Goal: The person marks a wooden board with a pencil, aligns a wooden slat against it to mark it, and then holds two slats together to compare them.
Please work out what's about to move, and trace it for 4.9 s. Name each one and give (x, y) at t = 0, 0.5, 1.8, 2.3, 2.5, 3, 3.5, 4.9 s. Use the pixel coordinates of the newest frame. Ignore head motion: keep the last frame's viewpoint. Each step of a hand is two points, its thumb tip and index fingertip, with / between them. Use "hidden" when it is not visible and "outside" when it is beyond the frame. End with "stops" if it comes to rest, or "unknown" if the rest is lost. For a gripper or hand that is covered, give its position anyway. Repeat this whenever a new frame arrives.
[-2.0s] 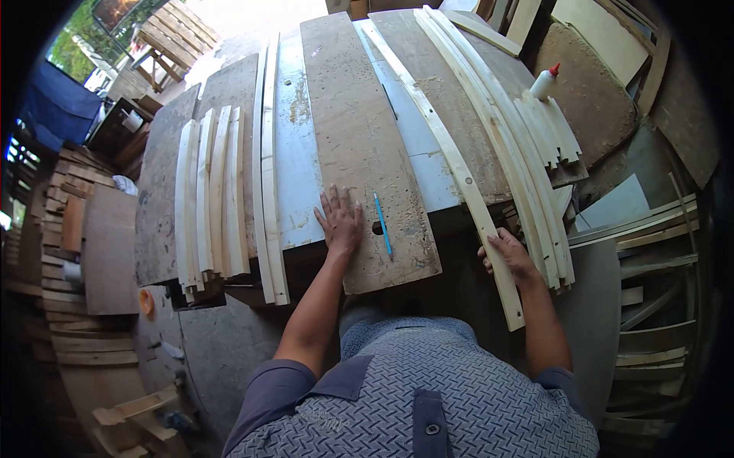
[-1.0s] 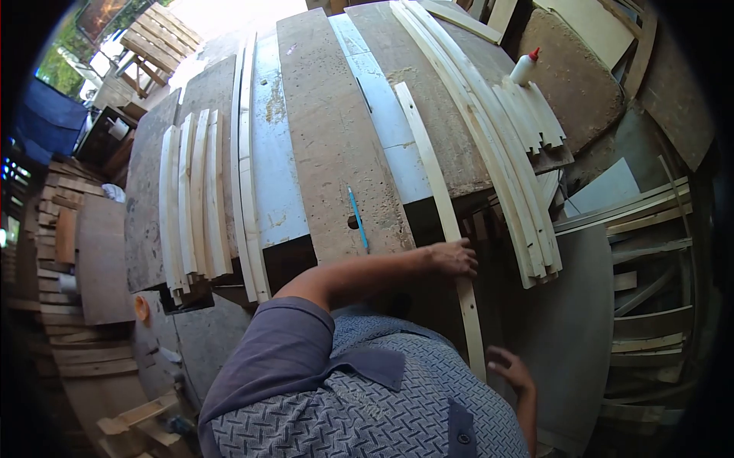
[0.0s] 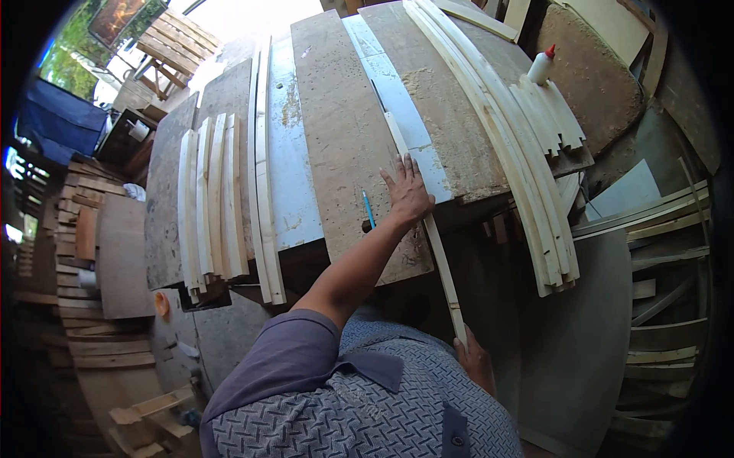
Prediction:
long grooved wooden slat: (429, 223) (419, 203) (409, 173) (399, 141) (394, 131) (406, 163) (408, 167) (402, 156)
left hand: (428, 197)/(410, 159) (416, 171)/(401, 140) (390, 107)/(379, 84) (404, 189)/(389, 162) (431, 210)/(417, 176) (425, 194)/(411, 160) (415, 168)/(402, 138) (406, 147)/(391, 123)
right hand: (458, 339)/(465, 327) (449, 316)/(455, 304) (411, 187)/(418, 180) (395, 139)/(402, 143) (390, 130)/(399, 134) (429, 199)/(435, 190) (426, 238)/(431, 225) (418, 200)/(424, 189)

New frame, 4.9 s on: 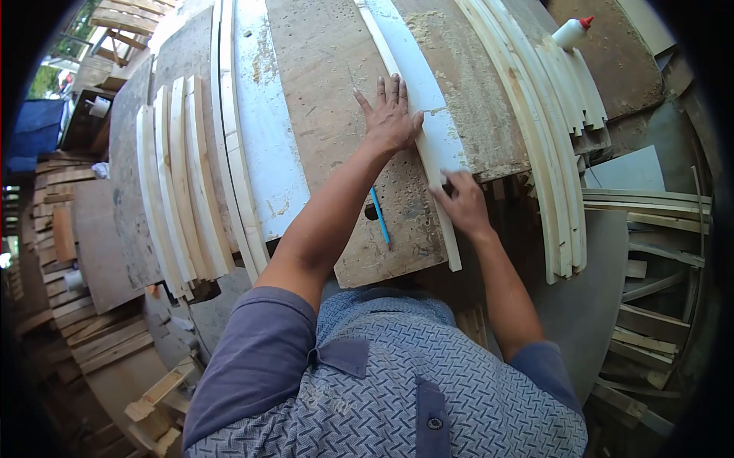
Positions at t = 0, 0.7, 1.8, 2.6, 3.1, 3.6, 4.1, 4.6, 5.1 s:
long grooved wooden slat: (415, 126) (405, 96) (398, 80) (397, 76) (390, 64) (425, 55) (422, 65) (430, 70) (460, 92)
right hand: (436, 186)/(442, 170) (424, 163)/(430, 153) (416, 138)/(423, 128) (414, 135)/(423, 126) (415, 131)/(425, 126) (494, 161)/(478, 171) (490, 179)/(471, 188) (496, 185)/(476, 193) (518, 220)/(498, 228)

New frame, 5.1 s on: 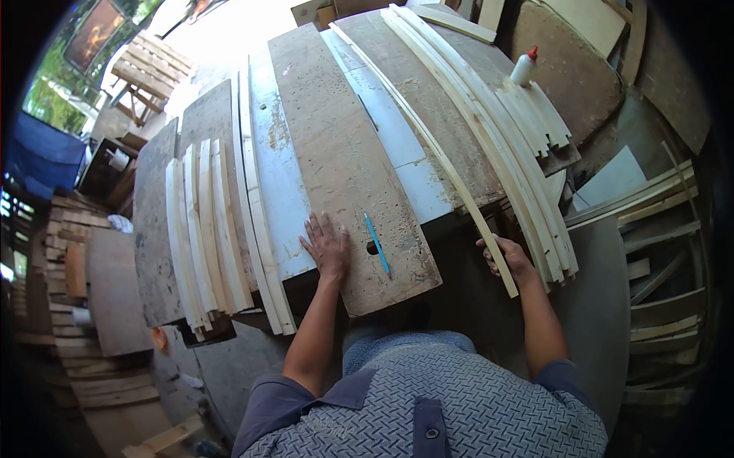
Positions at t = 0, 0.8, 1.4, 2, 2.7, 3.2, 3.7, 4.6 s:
long grooved wooden slat: (430, 140) (448, 163) (446, 166) (445, 165) (439, 173) (439, 178) (440, 175) (445, 168)
right hand: (496, 234)/(481, 245) (504, 251)/(490, 261) stops

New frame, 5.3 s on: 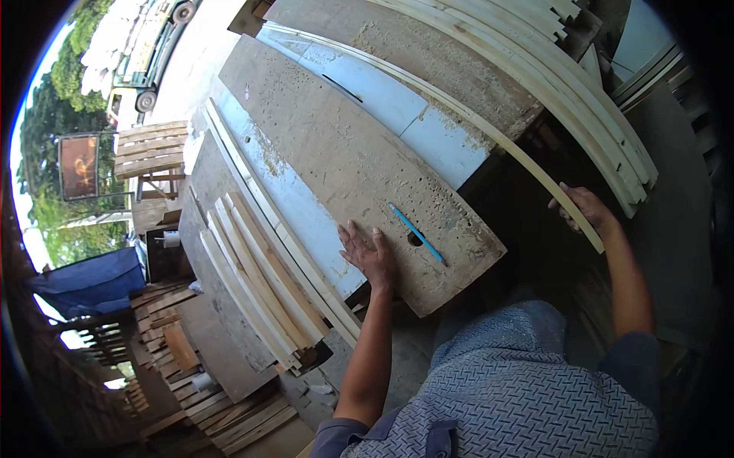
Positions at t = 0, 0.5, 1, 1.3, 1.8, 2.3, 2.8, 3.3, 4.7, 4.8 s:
long grooved wooden slat: (456, 108) (455, 106) (457, 106) (456, 106) (454, 104) (456, 106) (457, 107) (458, 106) (454, 136) (454, 136)
blue pencil: (417, 234) (417, 234) (417, 234) (417, 234) (417, 234) (417, 234) (417, 234) (417, 234) (417, 222) (441, 200)
right hand: (563, 180)/(556, 208) (563, 182)/(555, 208) (564, 182)/(556, 208) (564, 182)/(556, 209) (564, 182)/(556, 208) (564, 182)/(556, 208) (565, 182)/(556, 209) (564, 182)/(555, 209) (434, 242)/(443, 237) (448, 236)/(454, 231)

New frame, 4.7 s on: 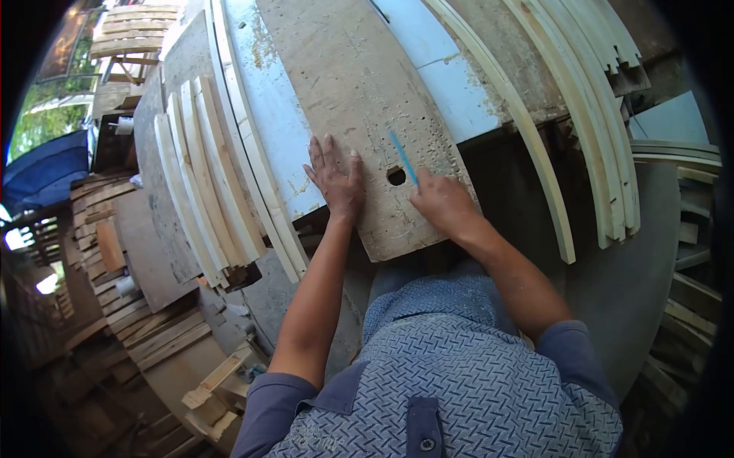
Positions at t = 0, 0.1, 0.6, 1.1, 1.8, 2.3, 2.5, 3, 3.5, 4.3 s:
blue pencil: (405, 160) (442, 147) (488, 204) (486, 202) (482, 201) (483, 201) (482, 201) (493, 201) (513, 226) (315, 168)
right hand: (418, 187)/(428, 186) (438, 186)/(445, 184) (470, 178)/(476, 175) (469, 176)/(477, 173) (466, 176)/(473, 173) (468, 176)/(473, 174) (467, 176)/(472, 174) (479, 172)/(483, 170) (477, 216)/(482, 210) (439, 212)/(444, 213)

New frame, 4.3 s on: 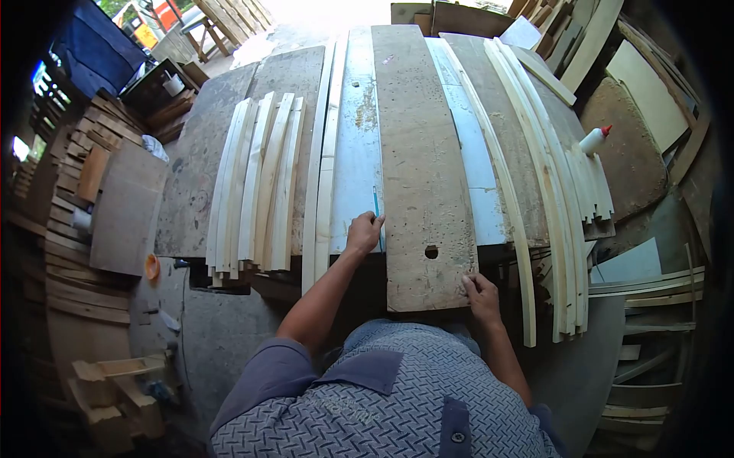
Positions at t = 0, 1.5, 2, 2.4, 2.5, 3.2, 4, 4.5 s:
long grooved wooden slat: (493, 147) (493, 147) (493, 147) (513, 174) (511, 170) (409, 139) (353, 153) (382, 169)
blue pencil: (378, 221) (314, 384) hidden hidden hidden hidden hidden hidden
long pale wooden slat: (328, 160) (328, 160) (328, 160) (328, 160) (328, 160) (328, 154) (330, 165) (335, 176)
right hand: (463, 279)/(462, 283) (545, 281)/(541, 290) unknown

